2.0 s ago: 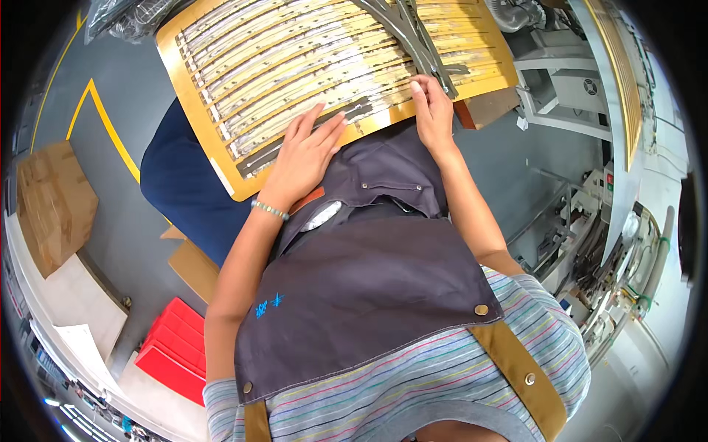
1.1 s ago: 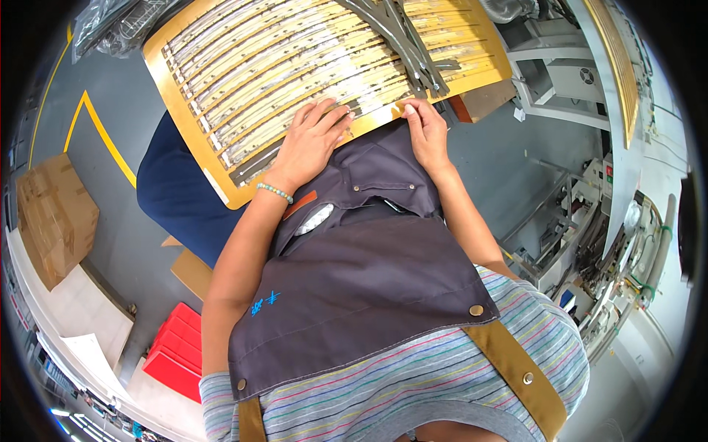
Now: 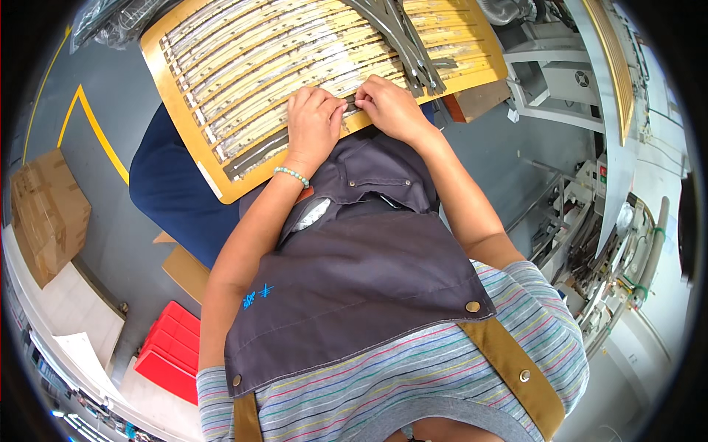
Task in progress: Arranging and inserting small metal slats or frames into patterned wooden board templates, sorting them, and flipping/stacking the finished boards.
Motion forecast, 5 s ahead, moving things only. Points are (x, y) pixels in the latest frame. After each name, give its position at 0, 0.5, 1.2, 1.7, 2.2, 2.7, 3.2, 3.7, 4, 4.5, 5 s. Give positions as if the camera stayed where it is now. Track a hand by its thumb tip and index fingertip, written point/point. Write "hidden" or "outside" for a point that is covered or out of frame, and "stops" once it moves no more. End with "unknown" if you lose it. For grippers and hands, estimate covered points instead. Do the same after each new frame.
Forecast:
left hand: (345, 108)/(343, 104) (343, 112)/(344, 106) (304, 155)/(311, 128) (259, 167)/(263, 149) (264, 165)/(266, 153) (238, 199)/(230, 186) (238, 166)/(226, 171) (234, 166)/(228, 170) (233, 168)/(228, 170) (207, 178)/(193, 169) outside
right hand: (361, 103)/(365, 102) (360, 103)/(363, 100) (387, 104)/(389, 101) (319, 127)/(319, 121) (321, 122)/(318, 116) (278, 169)/(258, 157) (298, 155)/(280, 140) (280, 170)/(260, 155) (275, 183)/(254, 163) (281, 133)/(271, 116) (429, 53)/(432, 50)

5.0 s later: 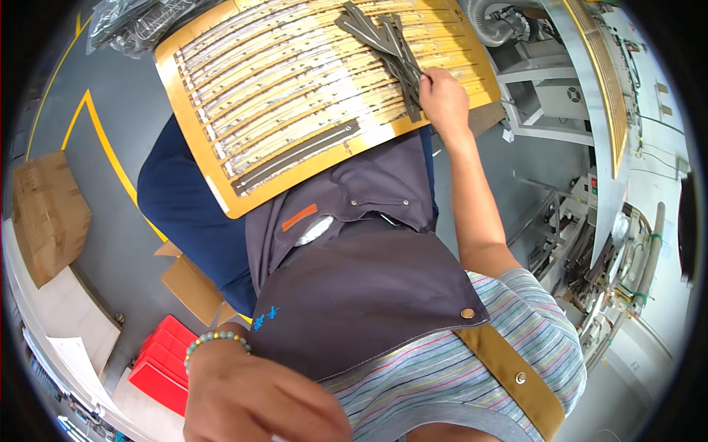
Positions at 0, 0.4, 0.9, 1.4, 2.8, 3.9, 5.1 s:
dark gray zipper strip: (396, 53) (324, 187) (291, 156) (280, 139) (283, 138) (279, 141) (286, 137)
left hand: outside (333, 194)/(323, 159) (239, 190)/(238, 193) (230, 165)/(223, 165) (230, 163)/(197, 155) (338, 137)/(346, 113) (329, 193)/(337, 173)
right hand: (424, 77)/(427, 75) (340, 184)/(335, 174) (341, 140)/(346, 145) (327, 115)/(333, 117) (326, 113)/(331, 110) (431, 106)/(438, 99) (434, 73)/(437, 71)

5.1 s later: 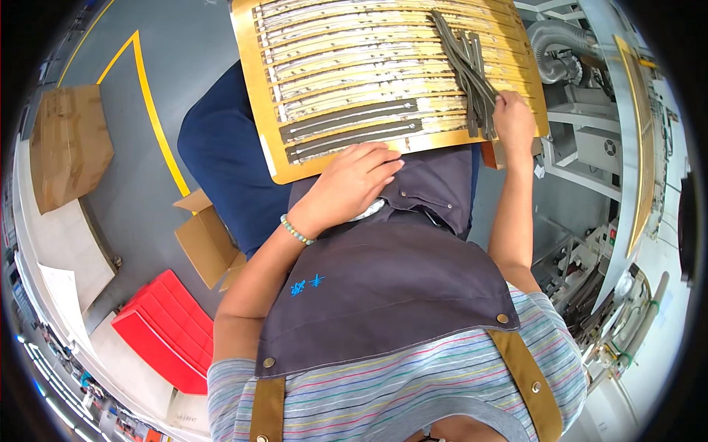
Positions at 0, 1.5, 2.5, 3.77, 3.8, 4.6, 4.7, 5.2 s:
dark gray zipper strip: (467, 66) (336, 100) (336, 97) (343, 96) stops
left hand: (386, 183)/(400, 165) (280, 116)/(274, 114) (273, 105)/(230, 98) (283, 104)/(243, 92) (283, 101)/(242, 89) (397, 113)/(405, 92) (387, 117)/(396, 95) (257, 140)/(262, 123)
right hand: (499, 96)/(501, 95) (387, 87)/(394, 94) (387, 84)/(392, 88) (393, 83)/(404, 76) (396, 81)/(410, 73) (455, 113)/(460, 106) (447, 104)/(449, 99) (456, 74)/(457, 71)

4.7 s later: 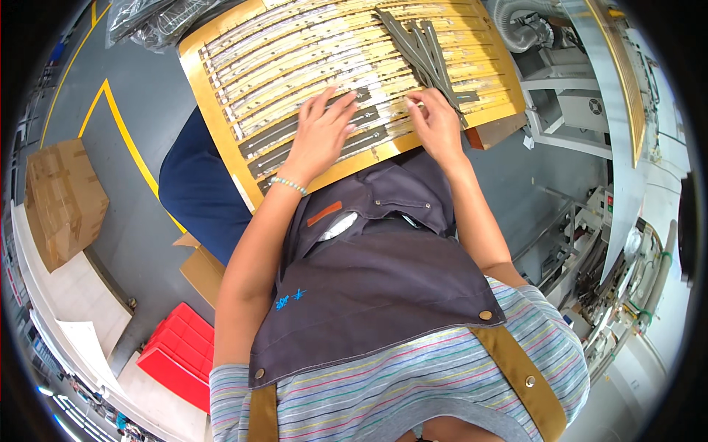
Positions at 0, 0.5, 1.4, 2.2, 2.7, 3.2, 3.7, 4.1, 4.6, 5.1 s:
dark gray zipper strip: hidden (417, 64) (333, 157) (295, 103) (292, 103) (294, 104) (292, 104) (294, 103) (300, 98) (292, 104)
left hand: (352, 129)/(356, 106) (232, 177)/(233, 159) (322, 165)/(318, 163) (241, 129)/(237, 127) (240, 129)/(227, 124) (245, 124)/(204, 126) (242, 124)/(203, 128) (242, 124)/(204, 128) (296, 116)/(297, 93) (352, 100)/(359, 80)
right hand: (410, 104)/(413, 98) (415, 70)/(416, 66) (348, 153)/(354, 153) (344, 77)/(352, 79) (341, 81)/(350, 81) (341, 81)/(350, 80) (340, 78)/(348, 75) (340, 79)/(346, 75) (371, 59)/(393, 47) (443, 110)/(454, 98)

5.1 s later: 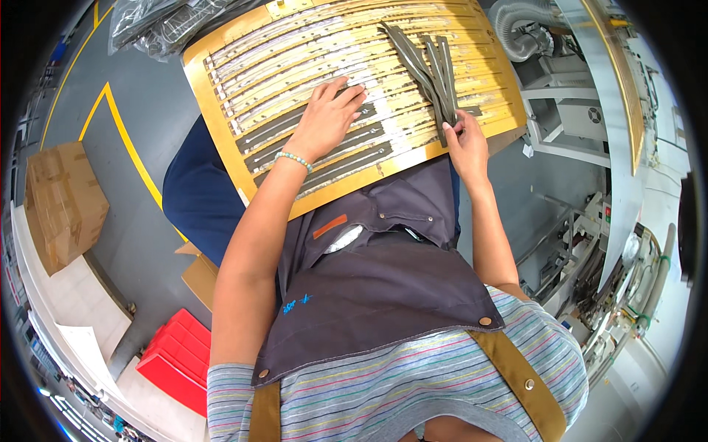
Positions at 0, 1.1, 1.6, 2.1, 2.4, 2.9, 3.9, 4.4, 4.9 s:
dark gray zipper strip: (426, 75) (384, 90) (347, 189) (318, 161) (290, 105) (288, 99) stops
left hand: (357, 115)/(365, 95) (304, 139)/(305, 120) (345, 189)/(340, 195) (275, 182)/(275, 181) (243, 128)/(240, 130) (241, 126)/(231, 122) (243, 120)/(210, 113) (242, 120)/(211, 111) (242, 119)/(202, 112)
right hand: (446, 126)/(458, 113) (374, 76)/(373, 79) (364, 158)/(351, 169) (372, 146)/(371, 148) (346, 84)/(347, 87) (339, 76)/(348, 79) (337, 75)/(343, 73) (336, 76)/(343, 73) (335, 74)/(347, 64)

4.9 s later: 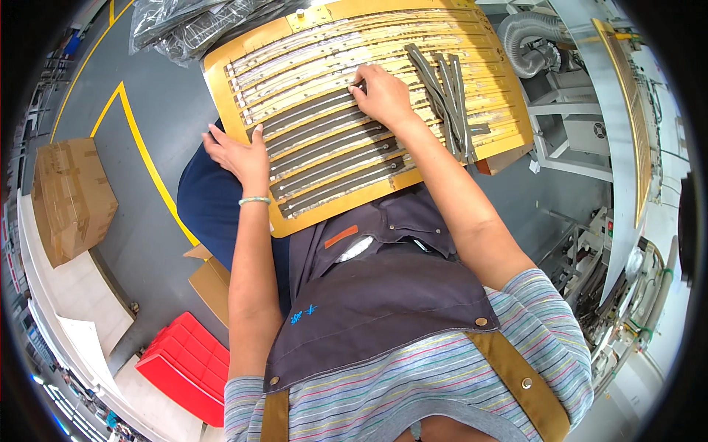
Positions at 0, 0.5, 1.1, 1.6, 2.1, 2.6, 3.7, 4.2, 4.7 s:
dark gray zipper strip: hidden (432, 87) (432, 89) (434, 84) (351, 183) (317, 135) (300, 94) stops
left hand: (258, 128)/(219, 119) (358, 116)/(364, 95) (303, 135)/(309, 113) (275, 152)/(274, 135) (324, 181)/(327, 165) (258, 146)/(258, 141) (244, 109)/(215, 106) (253, 108)/(214, 109) (252, 108)/(214, 109)
right hand: (350, 89)/(362, 79) (434, 115)/(447, 105) (431, 79)/(435, 73) (428, 64)/(423, 64) (337, 180)/(336, 193) (374, 131)/(377, 137) (341, 74)/(351, 75) (345, 69)/(352, 67) (346, 70)/(351, 68)

